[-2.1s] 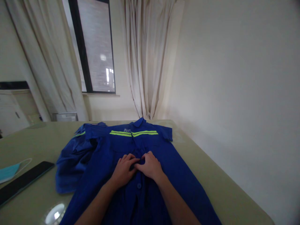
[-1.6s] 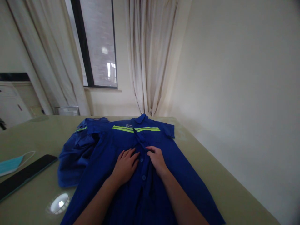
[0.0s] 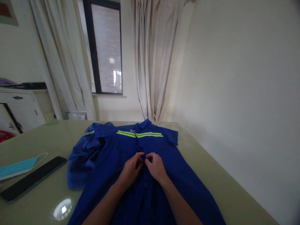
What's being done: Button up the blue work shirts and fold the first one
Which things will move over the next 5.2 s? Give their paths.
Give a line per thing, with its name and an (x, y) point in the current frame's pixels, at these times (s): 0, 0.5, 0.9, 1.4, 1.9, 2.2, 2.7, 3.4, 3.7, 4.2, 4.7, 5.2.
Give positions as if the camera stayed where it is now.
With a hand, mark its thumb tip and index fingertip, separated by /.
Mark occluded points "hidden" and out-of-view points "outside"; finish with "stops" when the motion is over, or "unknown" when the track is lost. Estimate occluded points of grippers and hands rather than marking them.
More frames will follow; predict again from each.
left hand: (141, 164)/(145, 155) (141, 161)/(147, 157) (139, 162)/(143, 162) (137, 163)/(141, 163) (142, 161)/(142, 161) (141, 162)/(141, 162) (141, 160)/(140, 160) (140, 158)/(136, 158) (141, 158)/(138, 160) (143, 162)/(143, 161) (140, 165)/(142, 167) (141, 161)/(140, 164)
right hand: (147, 159)/(145, 157) (144, 160)/(143, 159) (144, 161)/(142, 160) (143, 163)/(141, 162) (143, 164)/(143, 164) (142, 165)/(142, 164) (143, 164)/(142, 164) (141, 162)/(137, 162) (141, 162)/(139, 163) (144, 161)/(144, 162) (142, 163)/(142, 166) (143, 168)/(143, 162)

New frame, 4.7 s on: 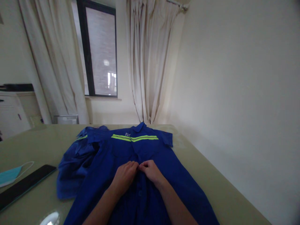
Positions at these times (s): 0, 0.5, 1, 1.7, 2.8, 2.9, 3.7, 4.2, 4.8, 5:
left hand: (135, 169)/(138, 171) (137, 165)/(136, 168) (137, 164)/(137, 168) (137, 169)/(140, 168) (136, 170)/(137, 162) (136, 161)/(137, 157) (136, 157)/(137, 158) (138, 161)/(141, 162) stops
right hand: (138, 166)/(138, 169) (139, 172)/(138, 165) (137, 168)/(138, 166) (145, 167)/(141, 160) (145, 154)/(144, 155) (149, 152)/(147, 153) (146, 158)/(145, 159) (143, 161)/(140, 161) (142, 162)/(139, 162) (142, 159)/(139, 162)

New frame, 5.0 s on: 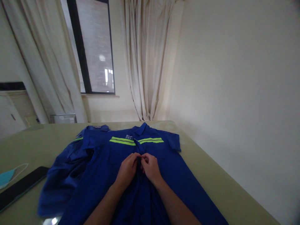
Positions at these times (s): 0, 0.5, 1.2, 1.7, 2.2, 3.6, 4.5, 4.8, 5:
left hand: (137, 160)/(142, 158) (139, 159)/(140, 158) (138, 159)/(140, 160) (134, 164)/(135, 155) (134, 154)/(133, 156) (140, 151)/(142, 153) (135, 144)/(136, 144) (137, 146)/(138, 146) (138, 147)/(139, 147)
right hand: (142, 157)/(139, 160) (142, 160)/(139, 161) (142, 157)/(140, 161) (147, 158)/(143, 156) (150, 149)/(148, 147) (144, 147)/(144, 150) (147, 144)/(145, 149) (138, 150)/(139, 149) (142, 147)/(143, 149)

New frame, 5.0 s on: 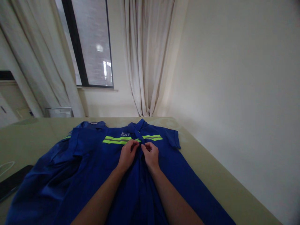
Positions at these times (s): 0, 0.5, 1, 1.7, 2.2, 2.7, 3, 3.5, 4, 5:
left hand: (138, 144)/(139, 144) (137, 143)/(138, 142) (137, 146)/(139, 144) (138, 147)/(139, 147) (138, 147)/(141, 147) (137, 146)/(141, 145) (138, 146)/(140, 145) (138, 147)/(140, 145) (137, 149)/(139, 147) (121, 151)/(120, 143)
right hand: (142, 144)/(142, 146) (143, 144)/(141, 141) (141, 147)/(139, 144) (141, 146)/(139, 146) (141, 146)/(138, 145) (142, 144)/(139, 144) (141, 146)/(140, 146) (142, 148)/(140, 147) (141, 147)/(140, 147) (157, 155)/(161, 147)

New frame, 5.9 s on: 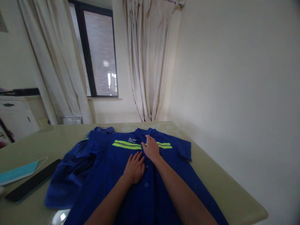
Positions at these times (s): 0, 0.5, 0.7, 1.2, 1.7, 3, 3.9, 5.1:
blue work shirt with neon chest stripes: (146, 178) (146, 171) (146, 169) stops
left hand: (144, 164)/(146, 158) (142, 145)/(142, 145) (143, 147)/(147, 142) (143, 142)/(145, 140) (145, 140)/(146, 138) (145, 138)/(145, 138) (145, 137)/(144, 138) (146, 139)/(145, 140)
right hand: (145, 143)/(146, 138) (152, 142)/(150, 142) (148, 142)/(149, 143) (152, 139)/(150, 138) (149, 140)/(147, 137) (147, 138)/(144, 143) (146, 139)/(144, 137) (148, 140)/(146, 140)

